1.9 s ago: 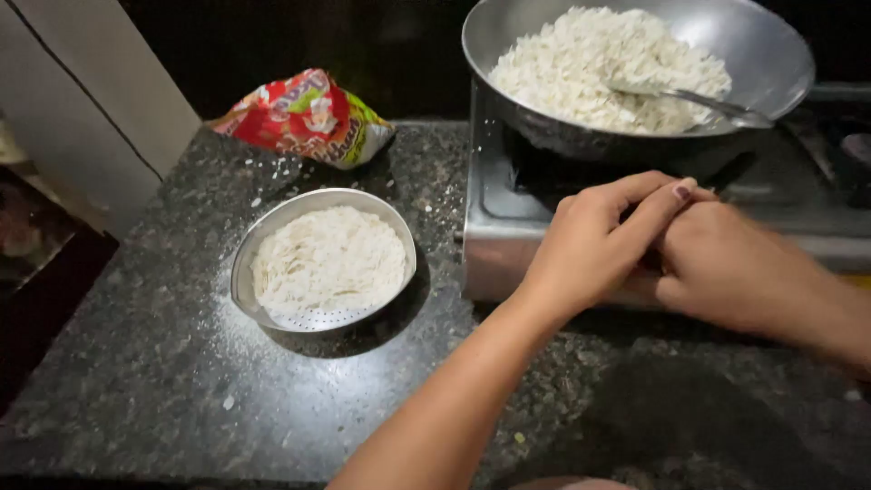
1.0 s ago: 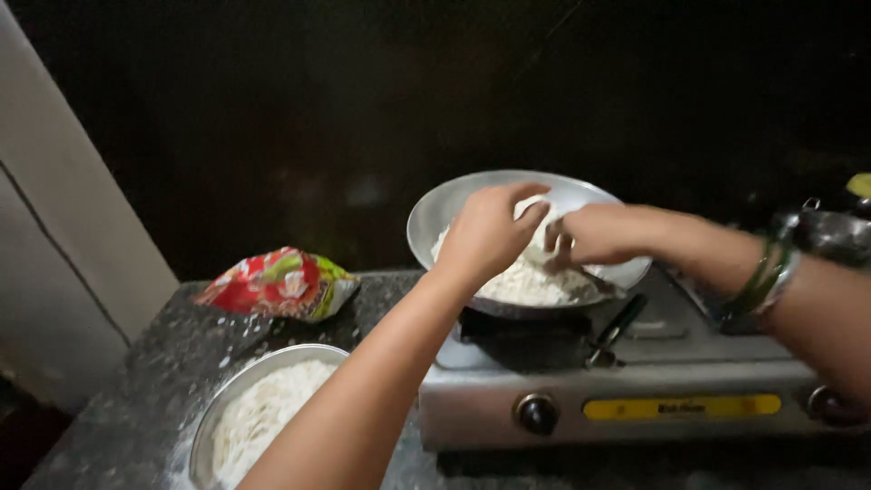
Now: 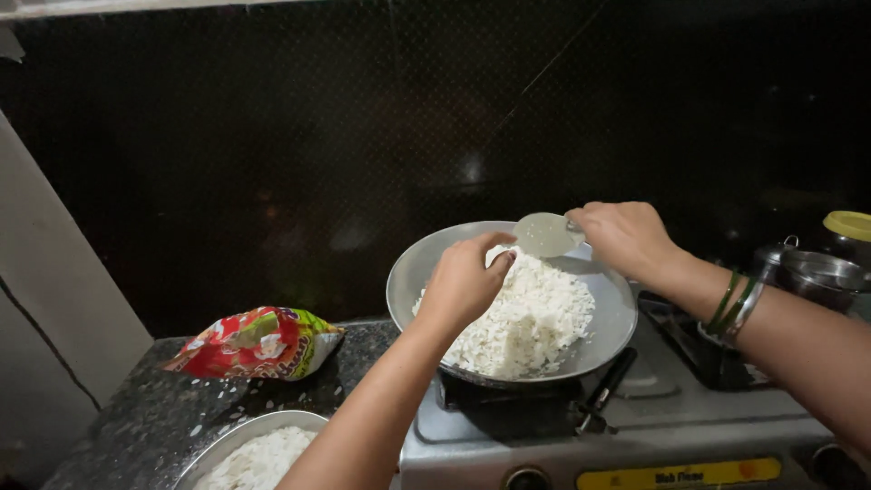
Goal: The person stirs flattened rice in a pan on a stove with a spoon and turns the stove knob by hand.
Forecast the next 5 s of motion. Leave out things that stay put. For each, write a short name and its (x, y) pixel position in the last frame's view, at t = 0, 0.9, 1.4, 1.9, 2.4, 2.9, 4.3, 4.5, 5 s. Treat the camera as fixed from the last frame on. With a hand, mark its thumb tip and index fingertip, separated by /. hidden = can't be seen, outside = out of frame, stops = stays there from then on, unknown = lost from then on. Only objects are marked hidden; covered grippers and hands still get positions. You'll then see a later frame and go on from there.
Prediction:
metal serving spoon: (572, 234) (534, 311) stops
left hand: (513, 255)/(512, 238) (552, 306)/(553, 282) (584, 410)/(577, 394) (550, 478)/(546, 461) outside/(531, 477) outside/(532, 475) stops
right hand: (595, 239)/(572, 222) (562, 309)/(556, 278) (598, 405)/(586, 369) (566, 487)/(558, 450) outside/(545, 481) outside/(545, 480) outside/(549, 480) outside/(552, 480) outside/(538, 471)

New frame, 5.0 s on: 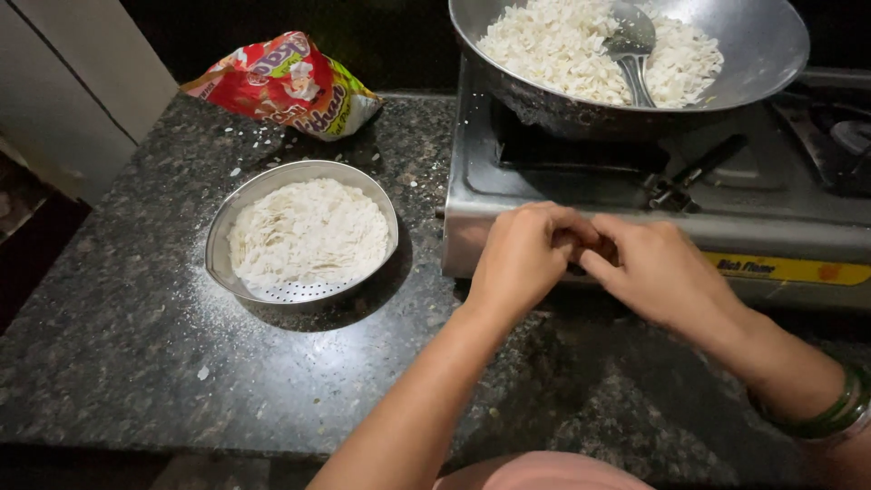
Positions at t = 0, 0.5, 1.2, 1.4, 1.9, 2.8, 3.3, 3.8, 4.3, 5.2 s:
left hand: (574, 240)/(589, 230) (572, 252)/(586, 247) (568, 252)/(584, 246) (568, 249)/(582, 245) (566, 250)/(581, 241) (576, 230)/(596, 231) (682, 139)/(690, 138) outside outside outside
right hand: (581, 256)/(587, 237) (579, 274)/(586, 250) (579, 270)/(588, 250) (578, 273)/(588, 251) (577, 272)/(587, 251) (586, 263)/(596, 231) (682, 175)/(684, 150) outside unknown

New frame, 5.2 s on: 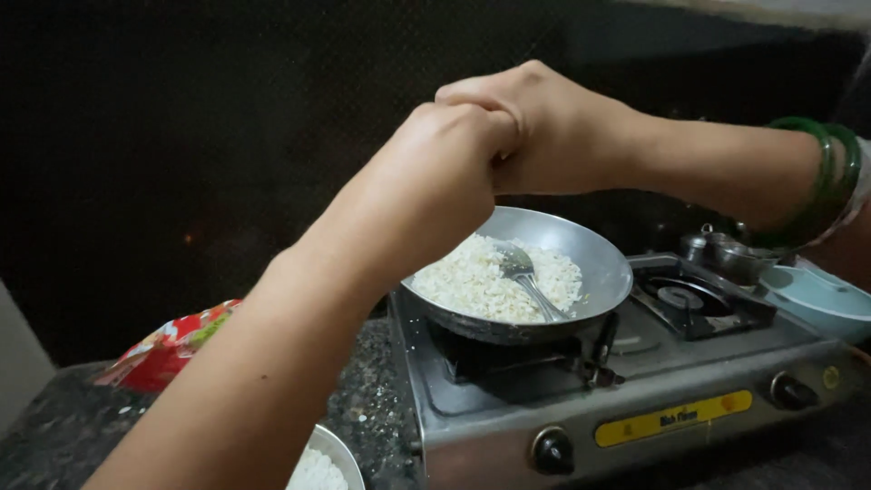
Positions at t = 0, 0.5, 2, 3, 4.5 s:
metal serving spoon: (527, 282) (527, 282) (527, 282) (517, 221) (539, 200)
heap of white flattened rice: (490, 282) (490, 282) (490, 282) (493, 265) (507, 277)
left hand: (476, 167)/(511, 159) (478, 169)/(513, 159) (516, 140)/(520, 119) (464, 310)/(451, 285) (461, 293)/(433, 256)
right hand: (473, 182)/(451, 140) (482, 184)/(463, 138) (524, 259)/(526, 230) (541, 231)/(508, 193) (555, 195)/(537, 190)

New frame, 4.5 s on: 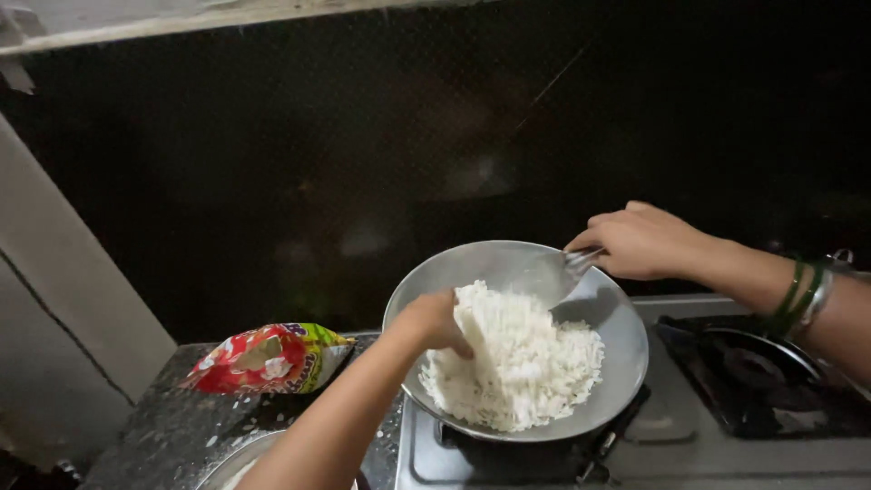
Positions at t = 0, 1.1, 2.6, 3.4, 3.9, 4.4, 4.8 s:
metal serving spoon: (570, 265) (584, 319) (586, 305) (558, 300) (551, 270) (554, 275) (560, 358)
heap of white flattened rice: (513, 358) (501, 370) (496, 375) (497, 369) (488, 372) (495, 380) (491, 370)
left hand: (468, 358)/(453, 306) (464, 400)/(468, 340) (459, 383)/(453, 321) (456, 361)/(466, 308) (439, 328)/(468, 310) (440, 361)/(448, 321) (454, 387)/(453, 378)
right hand: (588, 265)/(571, 252) (620, 305)/(586, 304) (611, 305)/(590, 289) (583, 289)/(585, 288) (591, 288)/(578, 264) (594, 297)/(572, 263) (581, 362)/(593, 340)

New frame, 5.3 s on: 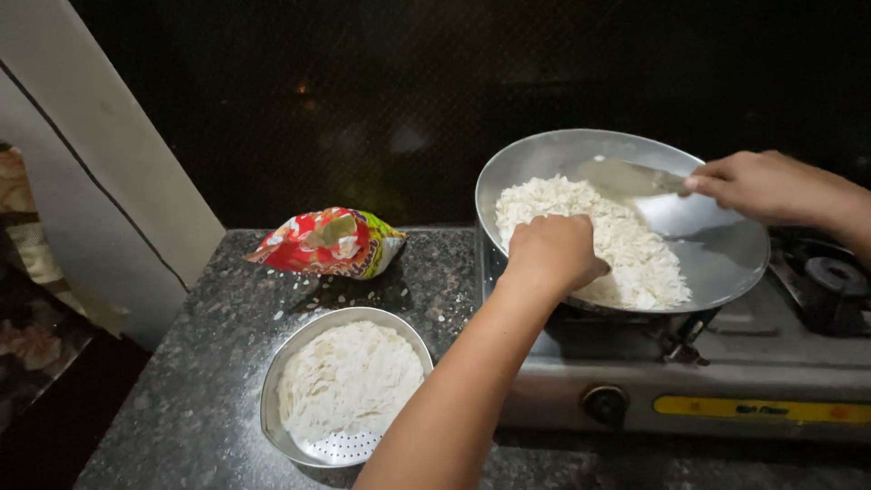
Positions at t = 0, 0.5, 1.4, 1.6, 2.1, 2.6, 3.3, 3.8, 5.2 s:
metal serving spoon: (659, 182) (753, 169) (678, 186) (668, 214) (727, 167) (593, 200) (672, 199) (711, 252) (723, 259)
heap of white flattened rice: (603, 242) (616, 247) (602, 238) (602, 240) (600, 235) (616, 253) (620, 257) (616, 260) (603, 245)
left hand: (602, 269)/(579, 244) (614, 248)/(589, 226) (568, 254)/(560, 246) (577, 263)/(561, 237) (574, 291)/(562, 266) (542, 228)/(539, 225) (563, 244)/(561, 240) (562, 267)/(547, 237) (554, 228)/(541, 209)
right hand: (694, 191)/(703, 194) (797, 167)/(773, 146) (722, 194)/(727, 215) (723, 212)/(732, 219) (781, 181)/(765, 160) (666, 204)/(625, 195) (750, 204)/(699, 190) (759, 254)/(744, 239) (766, 256)/(750, 245)

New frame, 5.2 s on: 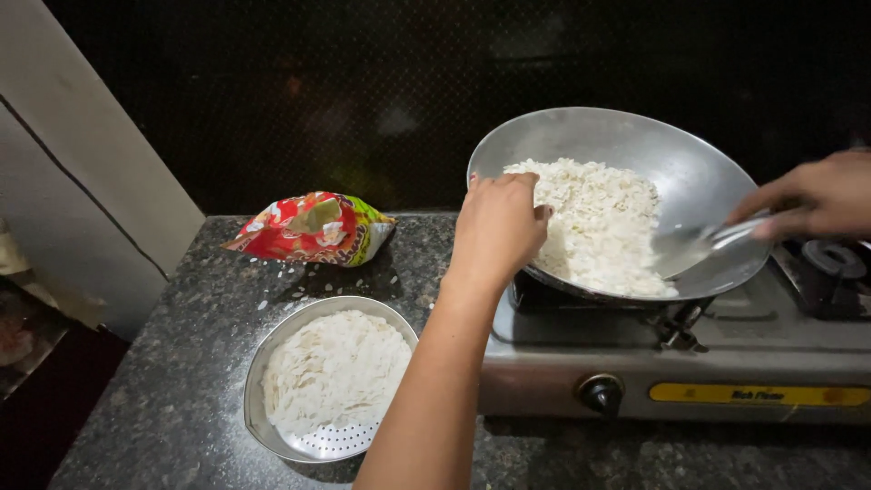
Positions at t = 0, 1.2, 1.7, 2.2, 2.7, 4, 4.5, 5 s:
metal serving spoon: (713, 240) (717, 133) (586, 183) (679, 136) (668, 229) (647, 194) (664, 182) (676, 192)
heap of white flattened rice: (593, 227) (594, 217) (601, 236) (609, 231) (609, 240) (600, 240) stops
left hand: (543, 210)/(530, 190) (544, 216)/(527, 206) (529, 209)/(525, 185) (543, 213)/(538, 192) (550, 221)/(540, 195) (560, 238)/(560, 231) (575, 215)/(578, 218) (574, 194)/(564, 172)
right hand: (756, 236)/(741, 225) (764, 136)/(760, 121) (652, 171)/(629, 160) (740, 145)/(722, 124) (686, 239)/(686, 220) (708, 190)/(713, 180) (748, 155)/(754, 135) (761, 171)/(767, 150)

